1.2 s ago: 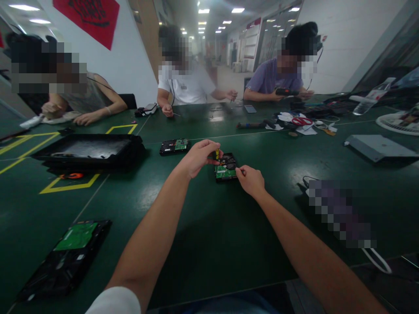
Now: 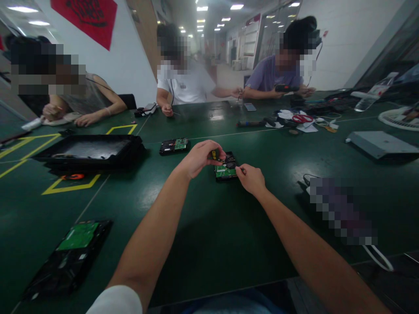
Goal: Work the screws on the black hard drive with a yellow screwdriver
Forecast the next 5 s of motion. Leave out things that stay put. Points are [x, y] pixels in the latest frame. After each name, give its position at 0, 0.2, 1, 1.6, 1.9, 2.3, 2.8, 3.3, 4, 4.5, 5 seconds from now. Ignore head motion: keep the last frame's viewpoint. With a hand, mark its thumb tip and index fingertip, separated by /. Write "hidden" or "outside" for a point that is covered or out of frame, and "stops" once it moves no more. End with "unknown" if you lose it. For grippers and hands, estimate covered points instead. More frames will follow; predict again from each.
left hand: [219, 145]/[223, 150] [219, 146]/[223, 151] [220, 142]/[222, 145] [219, 142]/[221, 145] [219, 143]/[223, 148] [220, 144]/[222, 147] [220, 144]/[223, 147] [218, 144]/[220, 147] [218, 144]/[219, 146] stops

